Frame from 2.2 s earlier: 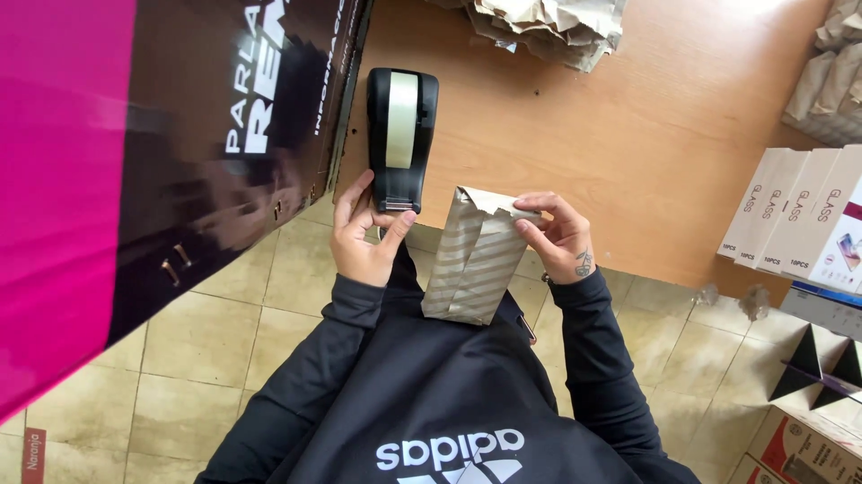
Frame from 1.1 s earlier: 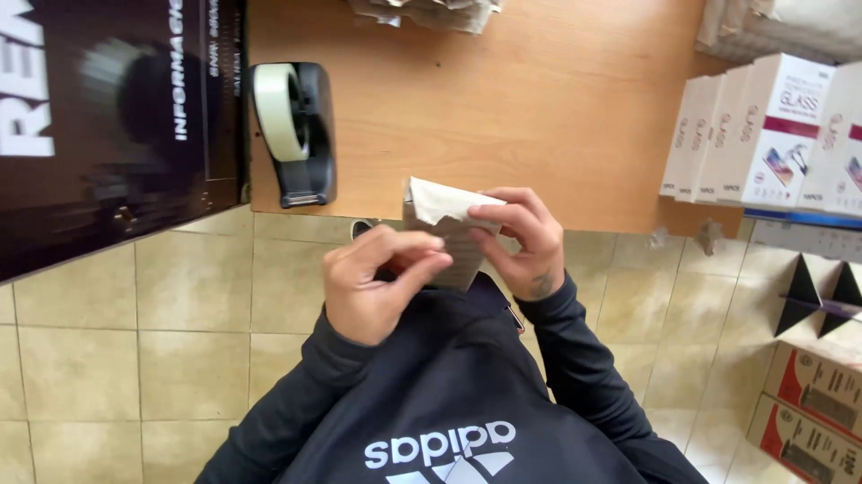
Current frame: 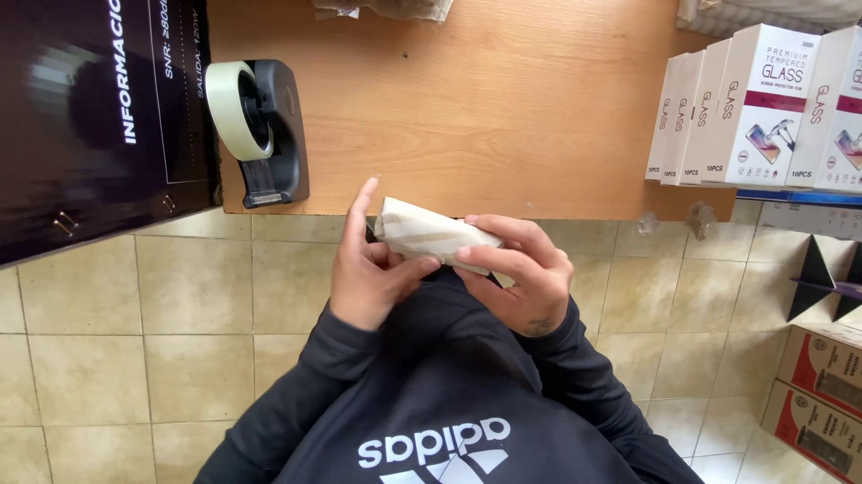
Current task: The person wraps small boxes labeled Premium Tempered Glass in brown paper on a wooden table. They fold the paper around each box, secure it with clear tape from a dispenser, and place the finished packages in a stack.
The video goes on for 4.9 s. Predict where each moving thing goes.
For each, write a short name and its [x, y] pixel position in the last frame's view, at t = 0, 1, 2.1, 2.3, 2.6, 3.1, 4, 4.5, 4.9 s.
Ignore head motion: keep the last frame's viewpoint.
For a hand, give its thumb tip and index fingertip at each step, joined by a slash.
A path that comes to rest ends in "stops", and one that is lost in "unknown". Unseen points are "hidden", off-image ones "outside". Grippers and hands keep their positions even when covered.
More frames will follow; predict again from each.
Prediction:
small package wrapped in striped brown paper: [434, 237] [463, 251] outside outside outside outside stops
left hand: [438, 266]/[372, 189] [469, 269]/[468, 199] outside outside outside outside outside outside outside
right hand: [458, 257]/[458, 253] [497, 247]/[497, 229] [848, 108]/[860, 108] outside outside/[844, 112] outside/[835, 105] outside outside outside

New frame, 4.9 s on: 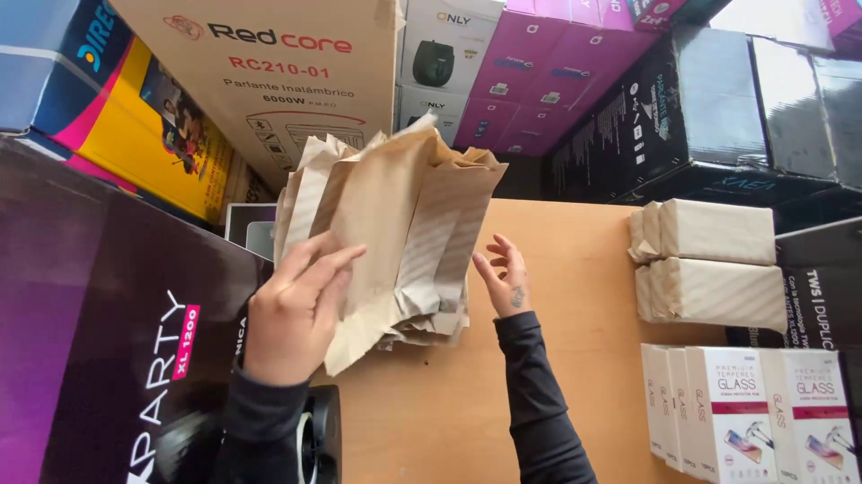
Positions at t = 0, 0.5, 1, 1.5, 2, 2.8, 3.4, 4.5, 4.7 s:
striped brown wrapping paper sheet: [397, 242] [381, 294] [400, 349] [517, 412] [548, 413] [548, 413] [548, 413] [546, 415] [566, 407]
white Premium Tempered Glass box: [812, 411] [812, 411] [812, 411] [812, 411] [812, 411] [812, 411] outside [515, 402] [532, 397]
left hand: [340, 270]/[365, 249] [326, 344]/[341, 281] [340, 438]/[333, 368] [457, 444]/[453, 414] [472, 420]/[454, 418] [809, 380]/[815, 342] outside [481, 425]/[461, 424] [535, 422]/[519, 424]
right hand: [473, 257]/[493, 235] [474, 244]/[466, 226] [526, 281]/[482, 285] [582, 418]/[591, 414] [605, 430]/[637, 430] outside outside [540, 453]/[550, 430] [537, 451]/[548, 423]

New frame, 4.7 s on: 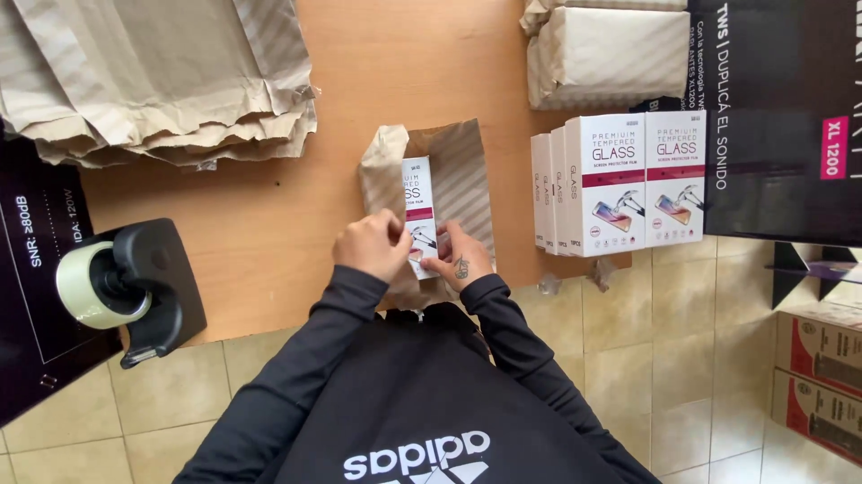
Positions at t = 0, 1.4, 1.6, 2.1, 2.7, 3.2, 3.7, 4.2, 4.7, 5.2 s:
striped brown wrapping paper sheet: [431, 208] [403, 206] [396, 214] [374, 251] [336, 252] [324, 249] [331, 246] [334, 249] [322, 255] [333, 251]
left hand: [409, 233]/[393, 238] [412, 194]/[388, 213] [392, 171]/[365, 188] [321, 265]/[313, 291] [232, 316]/[245, 342] [146, 335]/[142, 339] [132, 371]/[144, 372] [191, 379]/[186, 386] [343, 315]/[334, 301] [356, 273]/[325, 262]
right hand: [421, 264]/[435, 238] [391, 270]/[402, 261] [397, 278]/[404, 268] [424, 267]/[417, 255] [398, 286]/[390, 260] [379, 288]/[373, 271] [377, 290]/[370, 269] [384, 292]/[374, 271] [377, 285]/[375, 267] [384, 278]/[379, 266]

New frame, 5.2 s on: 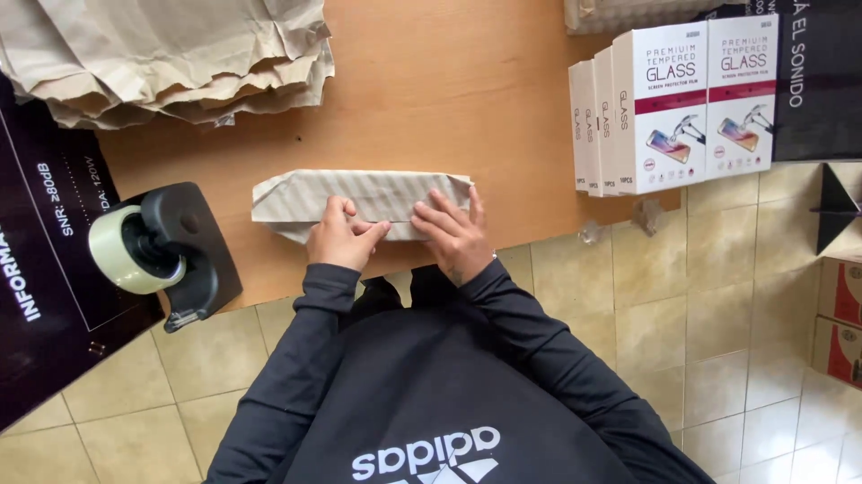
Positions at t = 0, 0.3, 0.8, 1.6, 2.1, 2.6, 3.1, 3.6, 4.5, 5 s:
striped brown wrapping paper sheet: [364, 203] [365, 203] [362, 202] [359, 207] [366, 211] [367, 232] [367, 235] stops
left hand: [388, 227]/[355, 218] [380, 224]/[353, 217] [363, 231]/[338, 235] [448, 244]/[452, 181] [450, 238]/[449, 192] [463, 220]/[441, 186] [464, 225]/[445, 183] [462, 223]/[439, 186] [423, 223]/[428, 177] [430, 247]/[422, 196]
right hand: [417, 232]/[410, 219] [419, 228]/[405, 214] [408, 225]/[387, 211] [460, 187]/[462, 162] [473, 219]/[480, 228] [444, 195]/[457, 196] [449, 182]/[463, 147] [434, 179]/[435, 171] [422, 212]/[439, 198] [414, 229]/[428, 218]

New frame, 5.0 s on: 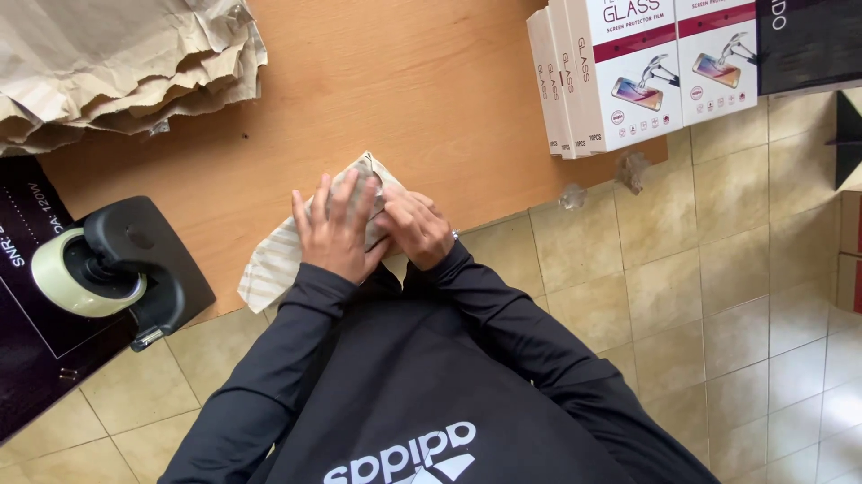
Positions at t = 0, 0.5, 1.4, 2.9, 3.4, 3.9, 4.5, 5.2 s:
striped brown wrapping paper sheet: [319, 233] [323, 238] [312, 243] [298, 218] [295, 220] [311, 214] [323, 206] [320, 202]
left hand: [397, 233]/[377, 180] [396, 232]/[382, 184] [380, 249]/[352, 182] [149, 343]/[160, 350] [223, 360]/[213, 363] [382, 200]/[369, 169] [378, 192]/[348, 168] [352, 223]/[310, 171]
right hand: [373, 216]/[384, 204] [376, 232]/[397, 195] [372, 241]/[375, 210] [349, 236]/[364, 221] [359, 234]/[370, 202] [373, 229]/[389, 217] [373, 227]/[390, 204] [376, 231]/[379, 179]

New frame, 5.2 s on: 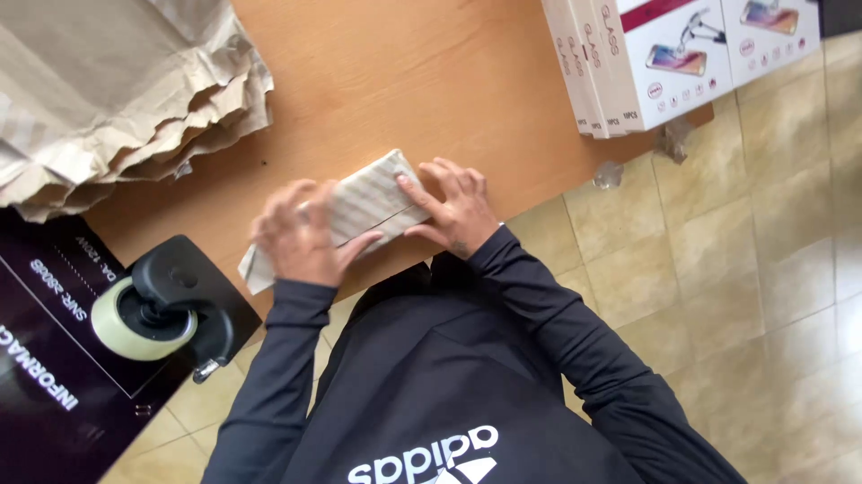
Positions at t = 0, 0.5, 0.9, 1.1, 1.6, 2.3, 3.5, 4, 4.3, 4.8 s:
striped brown wrapping paper sheet: [343, 215] [342, 211] [363, 208] [371, 219] [385, 232] [389, 254] [394, 299] [371, 312] [333, 361] [310, 360]
left hand: [378, 232]/[330, 186] [336, 228]/[305, 237] [345, 217]/[311, 200] [352, 207]/[309, 181] [358, 180]/[354, 179] [351, 193]/[362, 184] [364, 243]/[350, 225] [351, 276]/[330, 268] [290, 338]/[281, 338] [190, 348]/[195, 352]
right hand: [403, 236]/[399, 182] [407, 274]/[418, 248] [373, 144]/[374, 127] [367, 154]/[364, 145] [377, 174]/[381, 166] [383, 189]/[384, 180] [381, 220]/[379, 215] [370, 245]/[369, 223] [323, 299]/[315, 290] [299, 309]/[292, 301]

